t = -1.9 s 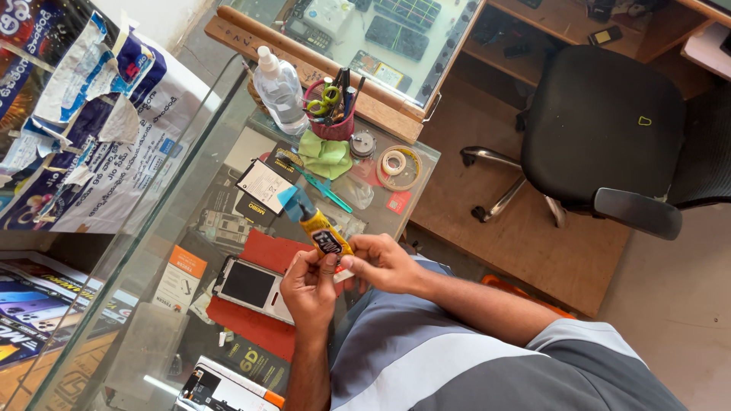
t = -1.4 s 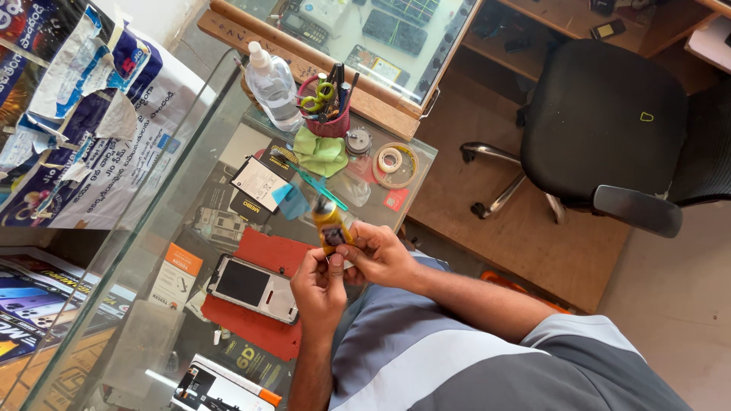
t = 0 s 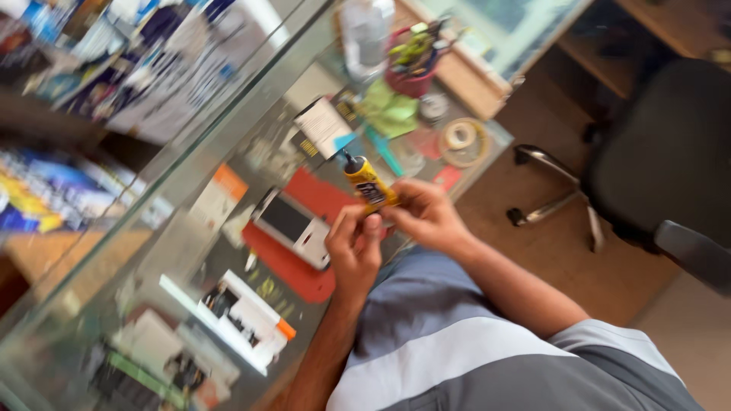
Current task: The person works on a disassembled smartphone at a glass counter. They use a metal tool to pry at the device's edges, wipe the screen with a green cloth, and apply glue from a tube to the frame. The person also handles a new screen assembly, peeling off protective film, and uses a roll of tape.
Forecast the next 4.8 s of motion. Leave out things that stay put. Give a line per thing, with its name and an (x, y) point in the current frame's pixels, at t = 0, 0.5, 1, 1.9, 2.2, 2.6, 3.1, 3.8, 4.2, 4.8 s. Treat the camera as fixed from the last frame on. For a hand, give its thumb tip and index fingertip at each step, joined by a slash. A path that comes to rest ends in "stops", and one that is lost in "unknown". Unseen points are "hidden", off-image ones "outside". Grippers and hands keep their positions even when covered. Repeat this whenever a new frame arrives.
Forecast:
yellow glue tube: (370, 186) (368, 187) (342, 218) (338, 218) (346, 203) (355, 183) (331, 196) (314, 206) stops
silver and black phone frame: (295, 229) (295, 229) (295, 229) (295, 229) (295, 229) (294, 243) (309, 252) stops
left hand: (372, 216)/(372, 222) (290, 256)/(292, 260) (326, 217)/(343, 213) (352, 221)/(306, 196) (289, 234)/(242, 219) (294, 222)/(249, 230) (298, 229)/(270, 216) (295, 229)/(280, 215) stops
right hand: (385, 212)/(383, 202) (382, 172)/(376, 174) (344, 208)/(333, 203) (342, 237)/(331, 215) (353, 206)/(342, 198) (360, 179)/(348, 168) (335, 200)/(320, 189) (324, 210)/(303, 199) stops

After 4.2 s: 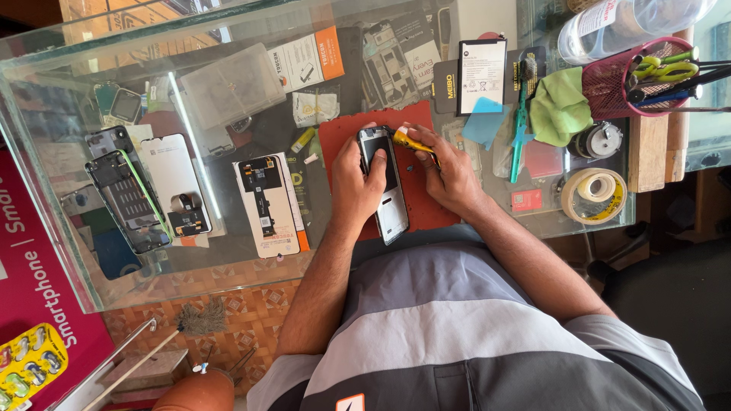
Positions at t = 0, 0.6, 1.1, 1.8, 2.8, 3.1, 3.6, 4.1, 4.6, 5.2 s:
yellow glue tube: (416, 143) (416, 143) (417, 142) (418, 143) (418, 144) (418, 144) (417, 144) (432, 138) (423, 134) (416, 135)
left hand: (379, 152)/(374, 127) (379, 152)/(374, 128) (380, 152)/(375, 128) (380, 152)/(375, 128) (379, 152)/(374, 128) (379, 152)/(375, 129) (379, 152)/(374, 128) (378, 146)/(369, 121) (375, 138)/(371, 113) (375, 138)/(366, 111)
right hand: (421, 152)/(412, 130) (421, 152)/(412, 129) (423, 152)/(414, 129) (425, 154)/(414, 130) (430, 158)/(413, 131) (429, 158)/(414, 131) (429, 160)/(414, 133) (432, 148)/(430, 124) (427, 140)/(426, 122) (419, 143)/(419, 125)

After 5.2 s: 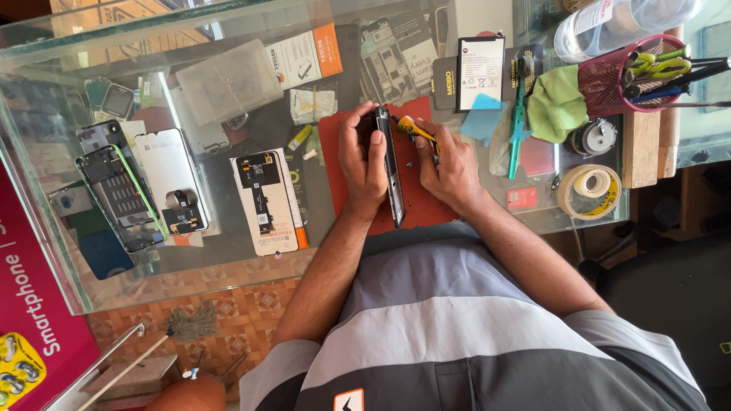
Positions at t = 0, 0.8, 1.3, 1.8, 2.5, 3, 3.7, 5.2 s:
yellow glue tube: (417, 131) (417, 136) (419, 138) (419, 141) (419, 146) (421, 151) (422, 157) (424, 171)
right hand: (420, 139)/(421, 121) (420, 144)/(420, 127) (420, 147)/(420, 130) (421, 149)/(420, 134) (422, 153)/(423, 139) (422, 156)/(424, 145) (425, 163)/(425, 150) (428, 176)/(428, 164)

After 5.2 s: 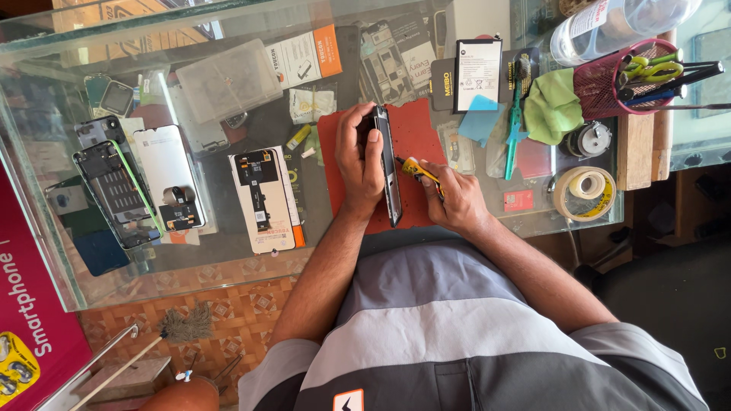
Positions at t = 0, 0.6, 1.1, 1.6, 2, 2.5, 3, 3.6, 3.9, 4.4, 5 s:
yellow glue tube: (421, 172) (424, 180) (425, 185) (427, 192) (428, 196) (443, 194) (438, 199) (477, 101) (454, 91) stops
silver and black phone frame: (388, 166) (388, 164) (387, 163) (388, 164) (387, 163) (385, 162) (386, 162) (374, 152) (386, 139) (377, 132) (377, 132)
small white tape roll: (587, 184) (587, 184) (587, 184) (587, 184) (587, 184) (587, 184) (587, 184) (587, 184) (587, 184) (589, 173) (482, 230)
left hand: (374, 132)/(370, 106) (373, 132)/(370, 105) (373, 131)/(369, 104) (373, 131)/(369, 105) (372, 130)/(368, 104) (370, 129)/(365, 103) (373, 130)/(364, 101) (347, 127)/(330, 103) (361, 115)/(335, 90) (373, 154)/(363, 131) (477, 246)/(486, 206)
right hand: (426, 177)/(426, 166) (427, 184)/(427, 172) (429, 190)/(428, 178) (431, 197)/(429, 184) (432, 201)/(428, 187) (444, 197)/(443, 181) (439, 201)/(439, 187) (468, 123)/(480, 87) (488, 131)/(509, 92) (578, 191)/(592, 176) (491, 234)/(484, 225)

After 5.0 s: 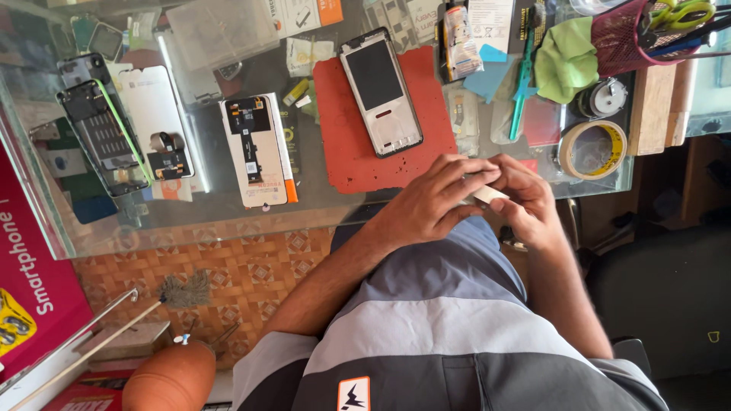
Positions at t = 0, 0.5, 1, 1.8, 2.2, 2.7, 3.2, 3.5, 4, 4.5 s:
small white tape roll: (488, 196) (454, 179) (453, 177) (454, 177) (456, 181) (459, 180) (463, 175) (472, 180) (483, 185) (487, 187)
left hand: (481, 214)/(494, 171) (461, 202)/(446, 192) (461, 198)/(452, 185) (460, 197)/(455, 181) (466, 202)/(459, 183) (464, 199)/(462, 183) (467, 196)/(462, 183) (479, 201)/(473, 183) (477, 196)/(490, 176) (484, 191)/(508, 181)
right hand: (496, 203)/(489, 194) (461, 197)/(478, 173) (462, 196)/(470, 181) (465, 195)/(470, 184) (466, 195)/(474, 181) (469, 193)/(477, 185) (471, 192)/(481, 180) (487, 189)/(493, 182) (519, 174)/(528, 173) (531, 175)/(542, 177)

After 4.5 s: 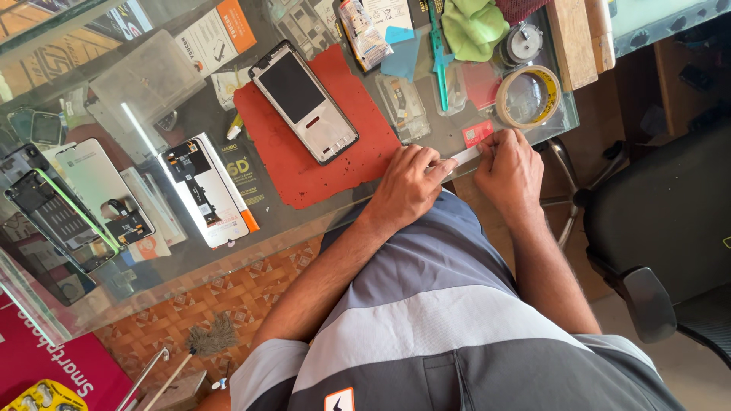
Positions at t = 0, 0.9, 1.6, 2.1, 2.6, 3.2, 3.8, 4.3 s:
small white tape roll: (441, 171) (448, 169) (443, 174) (439, 172) (434, 182) (428, 188) (419, 191) (427, 200)
left hand: (437, 177)/(455, 161) (440, 185)/(459, 162) (439, 183)/(453, 163) (434, 186)/(449, 171) (439, 183)/(442, 178) (440, 188)/(448, 179) (435, 192)/(447, 182) (437, 203)/(447, 195)
right hand: (482, 147)/(494, 146) (466, 151)/(454, 164) (475, 149)/(457, 164) (456, 161)/(446, 179) (506, 146)/(503, 170) (464, 168)/(458, 182) (452, 158)/(446, 172) (480, 156)/(476, 164)

